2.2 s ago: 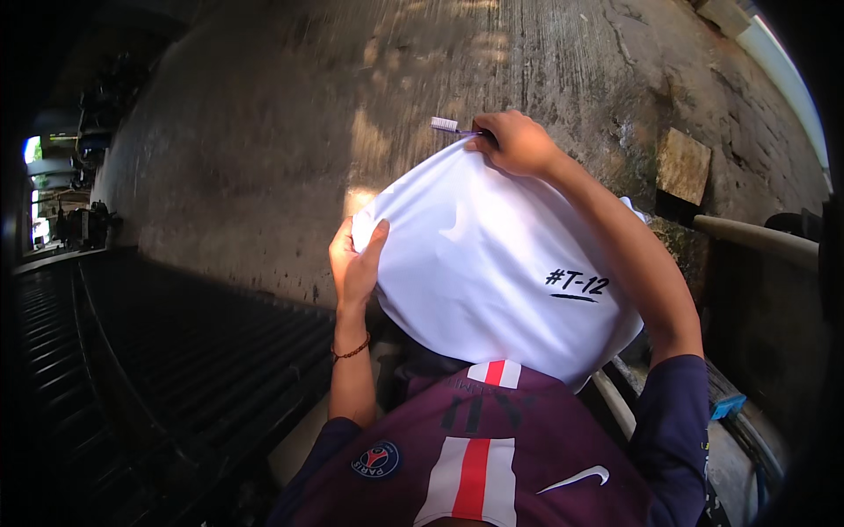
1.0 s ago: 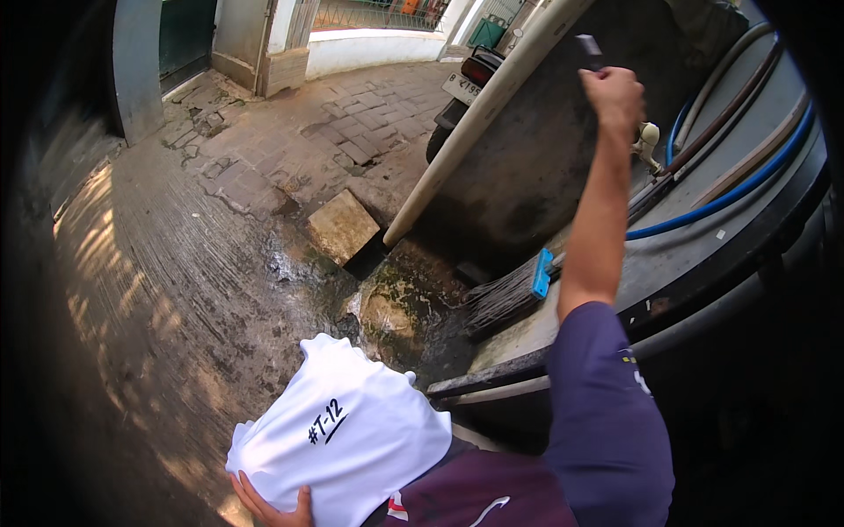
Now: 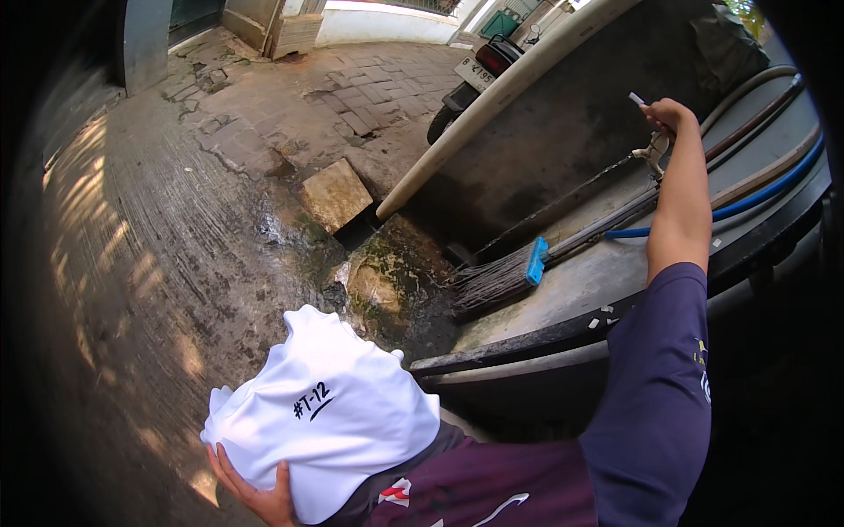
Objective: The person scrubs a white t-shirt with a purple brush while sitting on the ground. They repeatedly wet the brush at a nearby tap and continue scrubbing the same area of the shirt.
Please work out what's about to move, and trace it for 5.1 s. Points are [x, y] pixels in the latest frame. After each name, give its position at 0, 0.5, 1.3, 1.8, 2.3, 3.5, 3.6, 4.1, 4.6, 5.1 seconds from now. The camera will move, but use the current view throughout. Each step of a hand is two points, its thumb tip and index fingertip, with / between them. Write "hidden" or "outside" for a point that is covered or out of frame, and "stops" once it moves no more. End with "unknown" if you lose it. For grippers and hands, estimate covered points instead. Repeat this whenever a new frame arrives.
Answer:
white t-shirt with #T-12 print: [320, 411] [319, 413] [317, 415] [320, 414] [306, 432] [320, 421] stops
purple toothbrush: [649, 111] [637, 150] [633, 150] [637, 119] hidden [239, 235] [216, 252] [205, 333] [217, 326] [211, 324]
right hand: [643, 115]/[648, 122] [641, 147]/[646, 155] [636, 148]/[643, 155] [644, 121]/[655, 130] unknown

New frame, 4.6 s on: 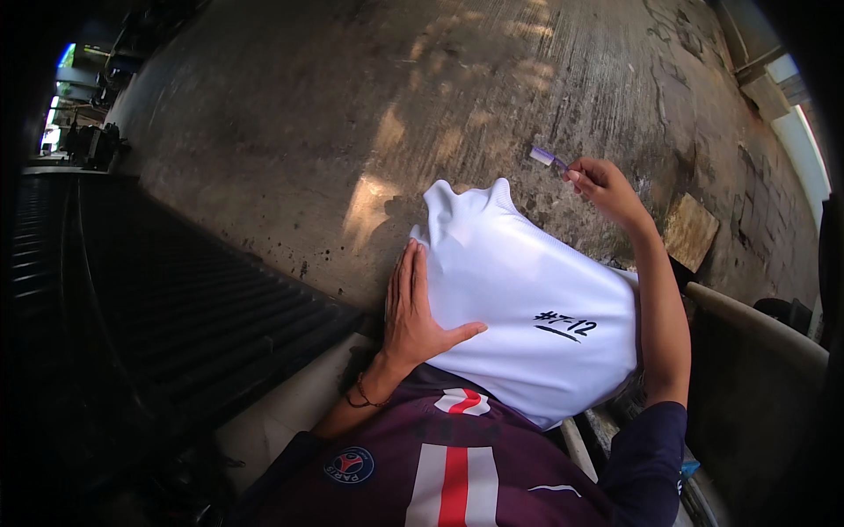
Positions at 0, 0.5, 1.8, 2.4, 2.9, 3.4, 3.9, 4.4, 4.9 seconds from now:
white t-shirt with #T-12 print: [521, 303] [520, 304] [525, 310] [528, 315] stops
purple toothbrush: [566, 169] [565, 162] [573, 142] [499, 228] [496, 228] [499, 228] [505, 225] stops
left hand: [480, 327]/[419, 246] [476, 311]/[425, 247] [485, 310]/[421, 246] [483, 309]/[424, 246] [481, 307]/[422, 244] [481, 308]/[421, 245] [480, 307]/[419, 246] [477, 307]/[418, 245] [475, 313]/[413, 249]
right hand: [567, 172]/[567, 182] [566, 166]/[567, 162] [545, 140]/[559, 142] [491, 263]/[494, 248] [482, 259]/[497, 241] [492, 246]/[484, 235] [497, 241]/[496, 236] [493, 237]/[493, 225] [484, 255]/[489, 249]

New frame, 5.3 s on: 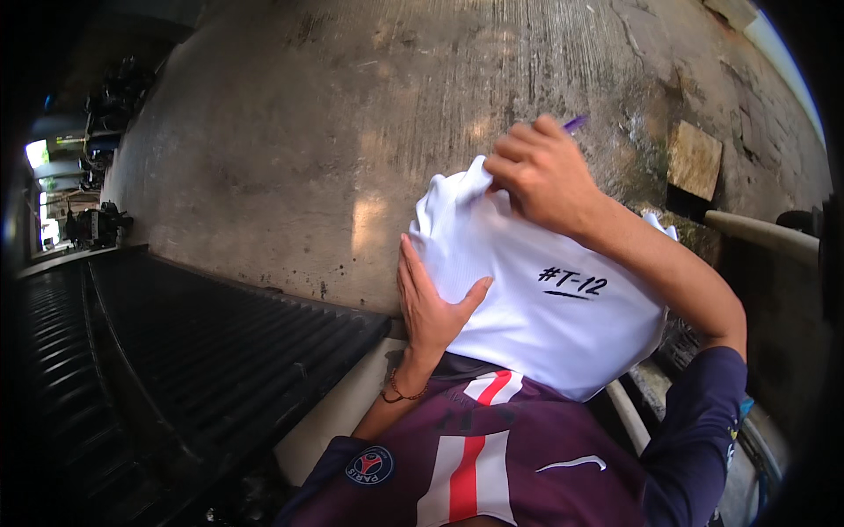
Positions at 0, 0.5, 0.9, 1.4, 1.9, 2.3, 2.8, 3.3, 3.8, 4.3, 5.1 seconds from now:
white t-shirt with #T-12 print: [530, 282] [537, 285] [537, 287] [534, 285] [534, 282] [534, 283] [532, 288] [534, 286] [536, 280] [535, 280] [538, 299]
purple toothbrush: [520, 166] [510, 193] [503, 211] [514, 181] [541, 130] [527, 161] [500, 191] [518, 163] [529, 147] [536, 144] [514, 227]
left hand: [486, 286]/[406, 239] [486, 284]/[435, 229] [488, 285]/[426, 229] [489, 286]/[423, 229] [493, 286]/[423, 230] [486, 281]/[440, 228] [498, 286]/[436, 224] [498, 292]/[419, 234] [499, 296]/[430, 226] [497, 296]/[430, 220] [499, 270]/[462, 208]
right hand: [498, 213]/[492, 205] [487, 236]/[486, 230] [485, 244]/[481, 237] [490, 231]/[488, 219] [508, 158]/[515, 157] [520, 171]/[519, 164] [483, 243]/[491, 211] [489, 193]/[516, 168] [516, 181]/[529, 174] [519, 167]/[537, 159] [507, 245]/[493, 240]

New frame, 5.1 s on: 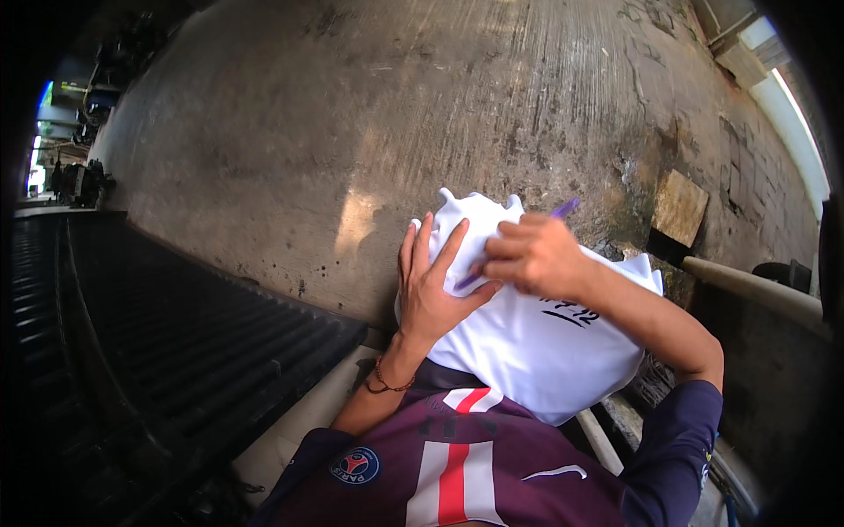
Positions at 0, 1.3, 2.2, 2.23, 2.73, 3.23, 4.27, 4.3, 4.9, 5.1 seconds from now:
white t-shirt with #T-12 print: [527, 316] [528, 321] [528, 314] [528, 309] [525, 309] [527, 305] [522, 307] [521, 308] [516, 301] [517, 301]
purple toothbrush: [514, 245] [517, 260] [522, 233] [526, 224] [552, 199] [608, 201] [537, 211] stops
left hand: [492, 285]/[465, 221] [492, 286]/[467, 219] [493, 285]/[465, 214] [493, 284]/[464, 212] [493, 286]/[463, 216] [480, 289]/[447, 231] [473, 338]/[475, 325] [473, 338]/[475, 326] [473, 345]/[479, 341] [467, 326]/[466, 313]
right hand: [505, 262]/[493, 255] [505, 270]/[495, 264] [496, 270]/[506, 260] [498, 258]/[510, 250] [500, 237]/[515, 235] [570, 199]/[589, 202] [514, 240]/[526, 226] [513, 244]/[525, 230] [531, 250]/[537, 232] [532, 254]/[537, 234]

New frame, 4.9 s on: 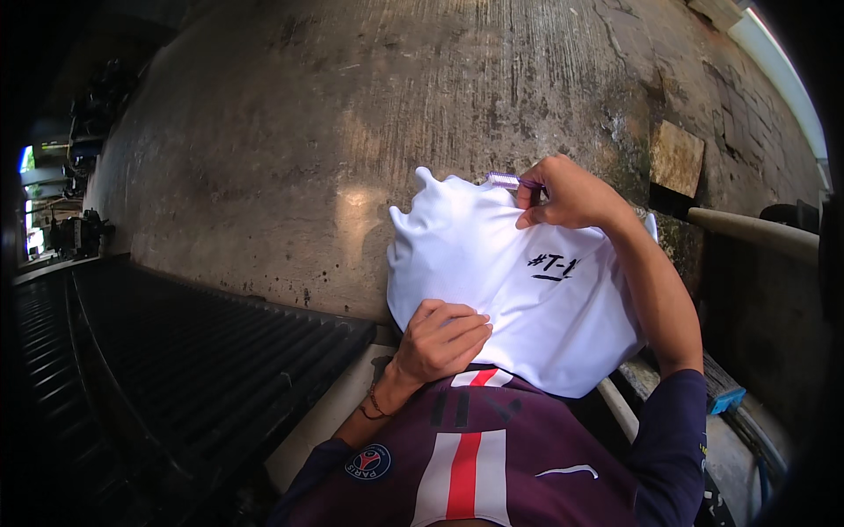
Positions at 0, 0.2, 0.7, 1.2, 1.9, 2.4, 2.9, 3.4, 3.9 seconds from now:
white t-shirt with #T-12 print: [517, 282] [517, 282] [517, 284] [518, 285] [538, 287] [547, 294] [545, 287] [538, 283] [534, 284]
purple toothbrush: [531, 184] [529, 187] [527, 187] [525, 188] [675, 107] hidden hidden hidden hidden
left hand: [479, 333]/[484, 328] [470, 315]/[466, 302] [479, 302]/[446, 224] [479, 283]/[451, 218] [461, 270]/[450, 216] [472, 260]/[449, 206] [465, 259]/[441, 204] [459, 257]/[439, 207] [457, 255]/[437, 206]
right hand: [525, 227]/[528, 208] [527, 231]/[529, 210] [529, 227]/[533, 207] [531, 227]/[534, 208] [673, 135]/[664, 116] unknown

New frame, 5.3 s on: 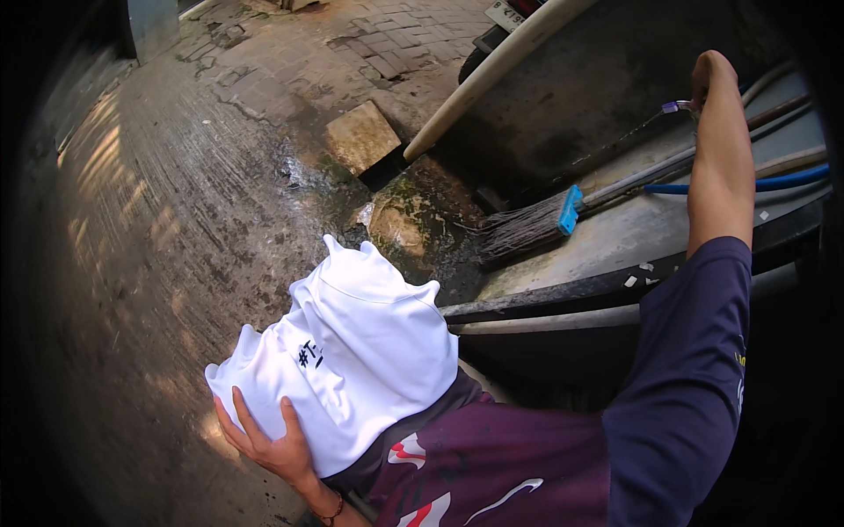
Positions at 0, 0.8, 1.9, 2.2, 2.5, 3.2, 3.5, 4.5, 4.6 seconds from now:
white t-shirt with #T-12 print: [340, 356] [316, 361] [329, 367] [332, 364] stops
purple toothbrush: [687, 104] hidden [322, 100] [237, 277] [249, 336] [243, 327] [250, 337] [239, 313] [238, 309]
left hand: [281, 403]/[233, 389] [309, 369]/[261, 361] [301, 397]/[235, 398] [310, 402]/[253, 405] [313, 389]/[250, 387] [314, 388]/[235, 402] stops
right hand: [696, 82]/[698, 91] [405, 122]/[401, 122] [336, 93]/[332, 93] [241, 269]/[235, 270] [267, 349]/[255, 342] [251, 331]/[241, 333] [258, 339]/[245, 339] [244, 317]/[232, 315] [254, 330]/[244, 326]

